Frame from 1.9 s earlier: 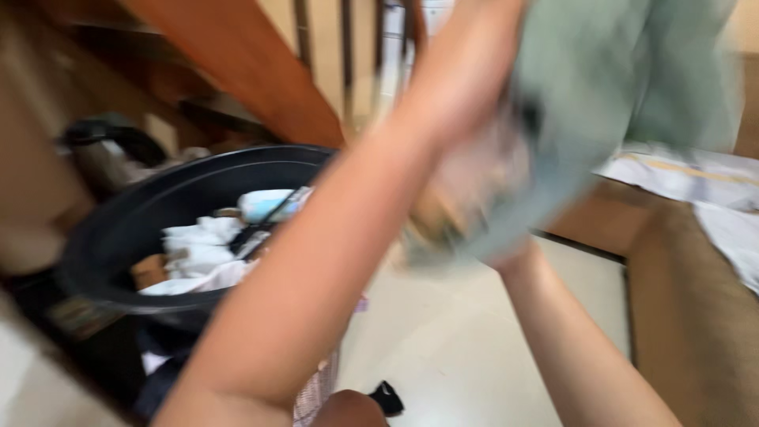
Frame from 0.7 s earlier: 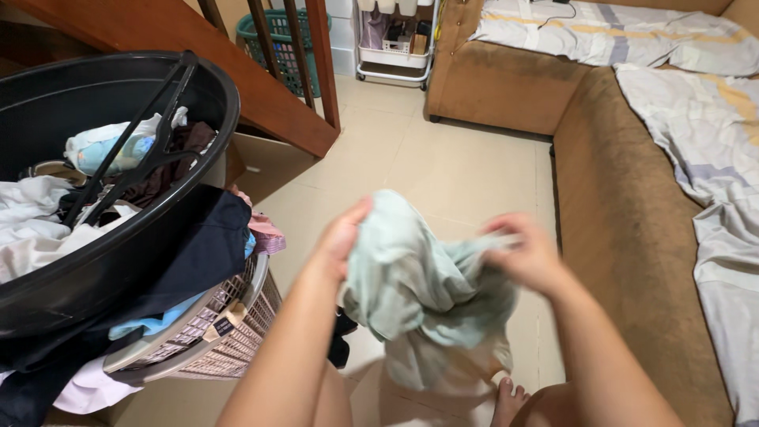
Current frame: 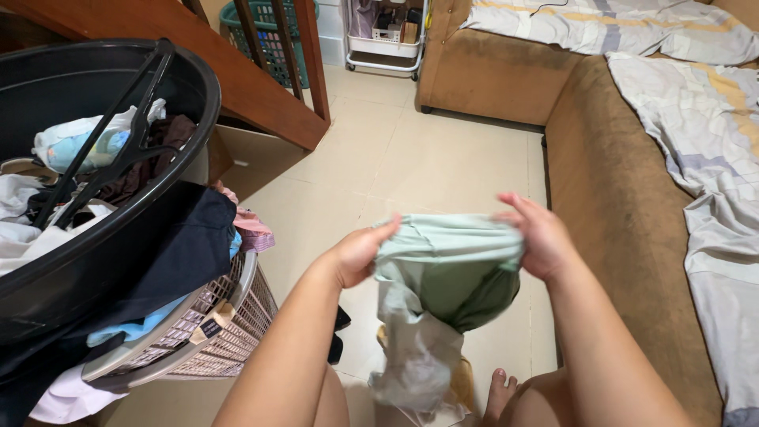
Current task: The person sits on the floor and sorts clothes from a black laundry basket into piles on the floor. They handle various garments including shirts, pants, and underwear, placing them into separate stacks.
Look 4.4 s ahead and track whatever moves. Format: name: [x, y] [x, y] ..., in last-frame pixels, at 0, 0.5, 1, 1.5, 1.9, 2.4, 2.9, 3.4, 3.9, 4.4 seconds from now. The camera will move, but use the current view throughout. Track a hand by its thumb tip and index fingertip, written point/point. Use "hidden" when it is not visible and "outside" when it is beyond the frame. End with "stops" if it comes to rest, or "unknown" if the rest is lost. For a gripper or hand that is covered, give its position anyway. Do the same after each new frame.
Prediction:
green and yellow shirt: [441, 291] [458, 268] [445, 297] [404, 237] [439, 286] [445, 256] [471, 262] [462, 249] [445, 206] [474, 233]
left hand: [399, 217]/[418, 234] [349, 226]/[347, 209] [471, 216]/[494, 236] [335, 156]/[362, 147] [416, 272]/[402, 257] [386, 187]/[388, 193] [385, 234]/[414, 196] [382, 261]/[390, 248] [325, 136]/[318, 110] [475, 267]/[463, 238]
right hand: [499, 210]/[493, 199] [566, 181]/[536, 184] [427, 270]/[418, 272] [431, 271]/[422, 267] [481, 218]/[472, 206] [537, 202]/[530, 202] [593, 164]/[560, 153] [591, 145]/[588, 155] [685, 49]/[721, 48] [561, 20]/[551, 19]

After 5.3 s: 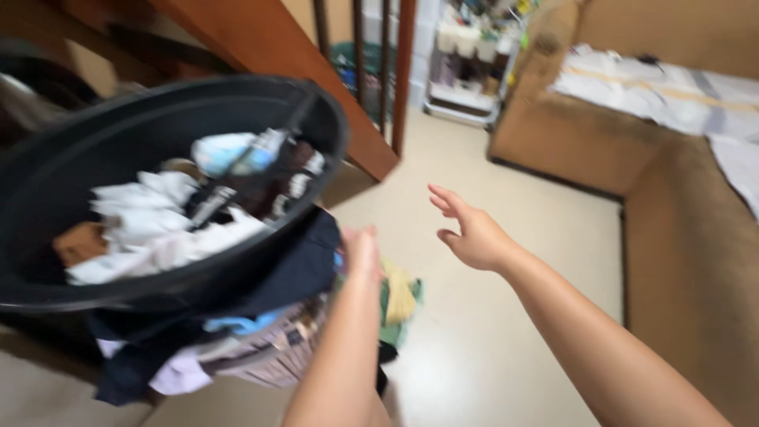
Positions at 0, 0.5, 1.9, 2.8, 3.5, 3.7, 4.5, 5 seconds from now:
black plastic basin: [160, 196] [188, 204] outside stops
white garment: [154, 231] [154, 231] [154, 231] outside [459, 383] [478, 388] [523, 360] [539, 324]
left hand: [373, 226]/[348, 219] [329, 230]/[331, 204] outside/[394, 411] outside [453, 325]/[444, 319] [474, 311]/[451, 292] [496, 284]/[504, 302] [453, 248]/[449, 240]
right hand: [439, 235]/[431, 185] [312, 127]/[313, 64] outside outside/[451, 414] [459, 418]/[450, 409] [478, 397]/[469, 401] [575, 381]/[553, 326] [613, 259]/[586, 258]

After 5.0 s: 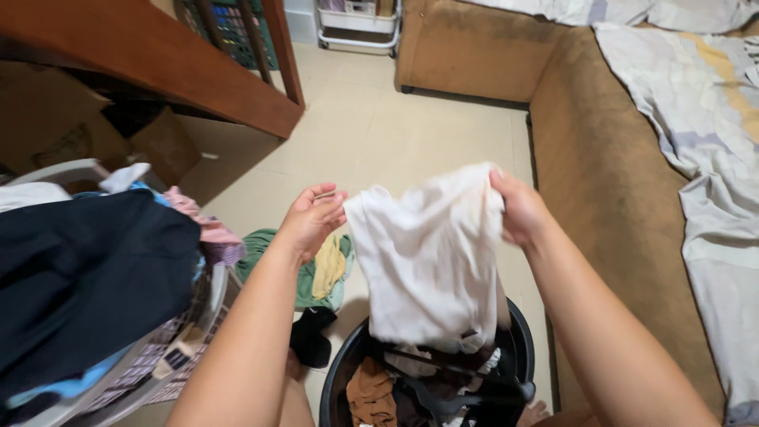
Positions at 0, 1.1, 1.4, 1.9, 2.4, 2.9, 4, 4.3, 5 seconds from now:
white garment: [427, 255] [435, 220] stops
orange-brown printed shorts: [371, 394] [371, 394] [371, 394] [367, 364] [424, 262] [419, 278] [428, 280] [444, 242] [401, 310]
crumpled white wipe: hidden [393, 406] [407, 363] [439, 380] stops
left hand: [337, 195]/[334, 186] [351, 232]/[348, 237] [366, 239]/[364, 240] [342, 297]/[346, 277] [390, 242]/[389, 251] [410, 262]/[421, 247] [382, 276]/[376, 262] [396, 218]/[428, 223] [380, 337]/[376, 302]
right hand: [492, 171]/[469, 176] [414, 392]/[412, 391] [389, 374]/[381, 368] [388, 333]/[379, 331] [495, 221]/[489, 213] [428, 289]/[425, 250] [464, 265]/[445, 253] [490, 249]/[470, 228] [444, 357]/[446, 347]

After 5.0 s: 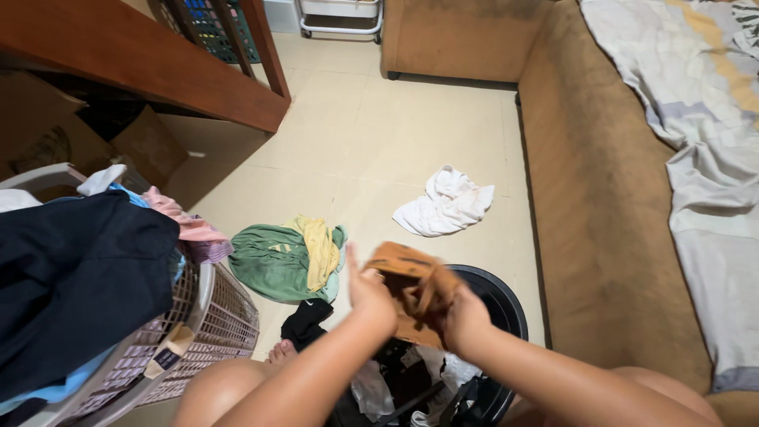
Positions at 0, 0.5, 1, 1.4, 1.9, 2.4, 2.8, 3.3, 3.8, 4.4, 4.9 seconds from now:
orange-brown printed shorts: [412, 294] [441, 278] [425, 287] [445, 244] [430, 271] [391, 188] [364, 198] stops
dark brown underwear: [418, 383] [418, 383] [418, 383] [418, 383] [418, 383] [418, 383] [418, 383] [418, 383] [418, 383] [447, 343] [449, 275]
black patterned shorts with grey lining: [396, 338] [396, 338] [396, 338] [396, 338] [396, 338] [396, 338] [396, 338] [396, 338] [396, 338] [396, 338] [428, 344]
blue and white diaper: [442, 314] [442, 314] [442, 314] [442, 314] [442, 314] [442, 314] [442, 314] [442, 314] [423, 309] [380, 388] [380, 388]
crumpled white wipe: [453, 370] [453, 370] [453, 370] [453, 370] [453, 370] [453, 370] [453, 370] [453, 370] [414, 349] [373, 313] [373, 313]
left hand: [392, 322]/[386, 288] [395, 328]/[381, 309] [395, 275]/[392, 248] [396, 239]/[400, 233] [380, 245]/[375, 242] [382, 272]/[371, 254] [369, 255]/[359, 238] [372, 273]/[362, 254] [387, 278]/[378, 256] [380, 273]/[372, 250] [416, 305]/[419, 271]
right hand: [457, 338]/[459, 329] [485, 319]/[480, 305] [474, 265]/[485, 250] [492, 238]/[487, 225] [464, 243]/[470, 241] [399, 165]/[392, 156] [440, 292]/[434, 294] [445, 335]/[463, 299] [429, 325]/[439, 318] [476, 337]/[469, 328] [480, 283]/[472, 276]

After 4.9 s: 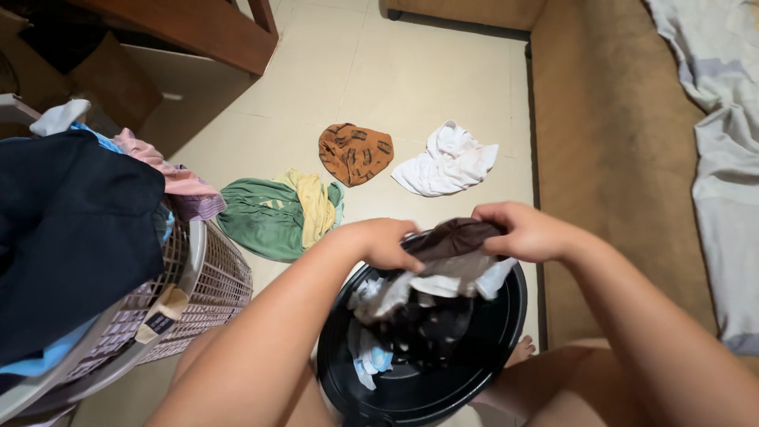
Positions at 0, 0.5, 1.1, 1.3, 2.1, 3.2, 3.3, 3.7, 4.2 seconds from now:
dark brown underwear: [453, 241] [468, 231] [453, 238] [457, 238] [445, 253] [501, 212] stops
black patterned shorts with grey lining: [425, 311] [424, 330] [424, 330] [424, 330] [424, 330] [424, 330] [414, 325] [449, 329] [492, 351]
left hand: [417, 272]/[419, 235] [424, 204]/[427, 215] [473, 252]/[496, 201] [454, 263]/[499, 210] [328, 240]/[332, 203] unknown
right hand: [487, 250]/[478, 243] [569, 212]/[562, 194] [444, 281]/[434, 274] [426, 280]/[408, 272] [506, 201]/[485, 204] [460, 285]/[450, 281] [452, 325]/[444, 319] [477, 271]/[470, 267] [497, 282]/[481, 237]

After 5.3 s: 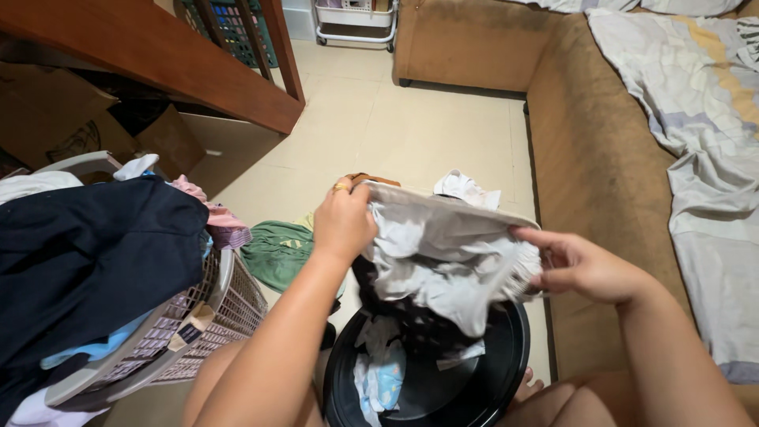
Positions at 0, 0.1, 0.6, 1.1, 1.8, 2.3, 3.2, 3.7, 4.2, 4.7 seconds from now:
black plastic basin: [427, 368] [427, 368] [427, 368] [427, 368] [433, 350] stops
black patterned shorts with grey lining: [441, 267] [443, 267] [444, 301] [446, 300] [322, 135] [273, 174] stops
blue underwear: [444, 297] [444, 297] [444, 297] [444, 297] [444, 297] [444, 297] [448, 307] [462, 312] [447, 237] [458, 238]
left hand: [363, 207]/[364, 197] [361, 211]/[360, 199] [348, 297]/[368, 248] [478, 279]/[452, 205] [304, 141]/[265, 112] [386, 270]/[383, 242] [371, 261]/[363, 235] [370, 268]/[380, 252] [448, 229]/[453, 229] [383, 242]/[379, 247]
right hand: [530, 275]/[507, 237] [534, 264]/[511, 236] [538, 270]/[544, 233] [463, 281]/[455, 271] [487, 265]/[485, 246] [440, 323]/[436, 314] [452, 335]/[447, 332] [487, 307]/[477, 313] [455, 249]/[462, 223] [539, 232]/[531, 236]

